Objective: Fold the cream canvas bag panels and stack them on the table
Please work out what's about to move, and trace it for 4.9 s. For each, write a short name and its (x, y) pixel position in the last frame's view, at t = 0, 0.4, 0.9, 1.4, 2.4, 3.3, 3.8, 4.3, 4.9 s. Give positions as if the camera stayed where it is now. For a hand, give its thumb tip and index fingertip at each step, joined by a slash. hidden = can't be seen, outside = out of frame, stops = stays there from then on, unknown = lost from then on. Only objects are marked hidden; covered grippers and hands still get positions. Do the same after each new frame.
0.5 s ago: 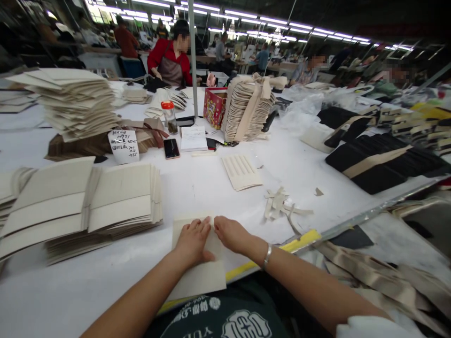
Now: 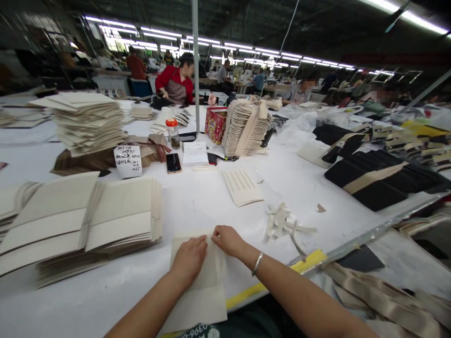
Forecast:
cream canvas panel: (198, 280) (196, 274) (194, 271) (195, 274) (196, 275) (192, 283) (194, 284) (196, 280) (195, 278)
bunch of cream fabric strips: hidden hidden (207, 253) (209, 258) (206, 250) (207, 260) (217, 288) (210, 259) (209, 262)
left hand: (203, 252)/(207, 247) (202, 253)/(204, 249) (202, 265)/(203, 243) (201, 268)/(202, 243) (201, 236)/(202, 236) (197, 262)/(202, 243) (193, 253)/(198, 242) (191, 237)/(196, 225) (188, 257)/(192, 243)
right hand: (214, 236)/(214, 238) (210, 238)/(207, 233) (203, 234)/(203, 234) (204, 236)/(200, 234) (211, 233)/(208, 228) (207, 282)/(208, 288) (206, 260)/(206, 263) (201, 233)/(201, 233) (199, 236)/(198, 231)

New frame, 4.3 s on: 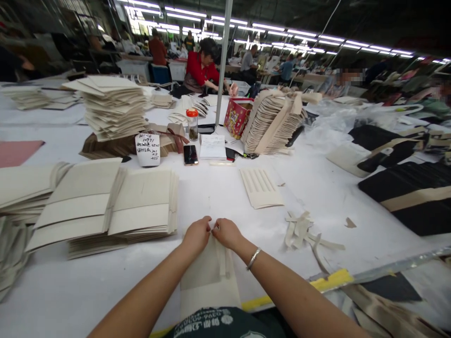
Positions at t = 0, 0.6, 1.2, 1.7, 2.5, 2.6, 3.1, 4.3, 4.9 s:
bunch of cream fabric strips: (223, 257) (222, 260) (223, 275) (209, 333) (217, 270) (217, 269) (218, 269) (219, 279) (204, 274)
left hand: (205, 233)/(211, 221) (202, 252)/(206, 238) (204, 280)/(207, 243) (202, 278)/(204, 245) (199, 235)/(205, 226) (199, 235)/(206, 226) (199, 236)/(206, 225) (194, 279)/(197, 245) (187, 252)/(193, 242)
right hand: (216, 230)/(215, 230) (214, 233)/(213, 228) (209, 246)/(207, 244) outside (209, 234)/(209, 236) (208, 233)/(209, 236) (208, 235)/(210, 235) (200, 251)/(200, 250) (198, 252)/(203, 253)

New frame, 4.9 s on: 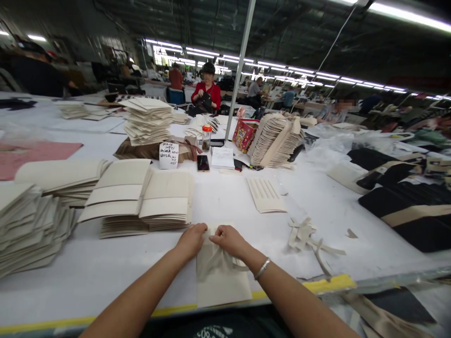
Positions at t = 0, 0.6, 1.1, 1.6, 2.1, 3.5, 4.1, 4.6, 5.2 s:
bunch of cream fabric strips: (217, 258) (215, 256) (220, 257) (222, 262) (212, 318) (214, 260) (216, 263) (219, 272) (220, 278)
left hand: (201, 241)/(206, 234) (206, 229)/(212, 222) (200, 263)/(202, 243) (203, 265)/(205, 241) (200, 275)/(204, 238) (198, 237)/(201, 227) outside/(178, 334) (200, 260)/(202, 245) (205, 272)/(208, 259)
right hand: (212, 239)/(216, 242) (215, 230)/(214, 231) (211, 231)/(209, 226) (208, 241)/(208, 241) outside (205, 235)/(208, 232) (205, 236)/(205, 235) (210, 250)/(210, 248) (211, 249)/(211, 247)

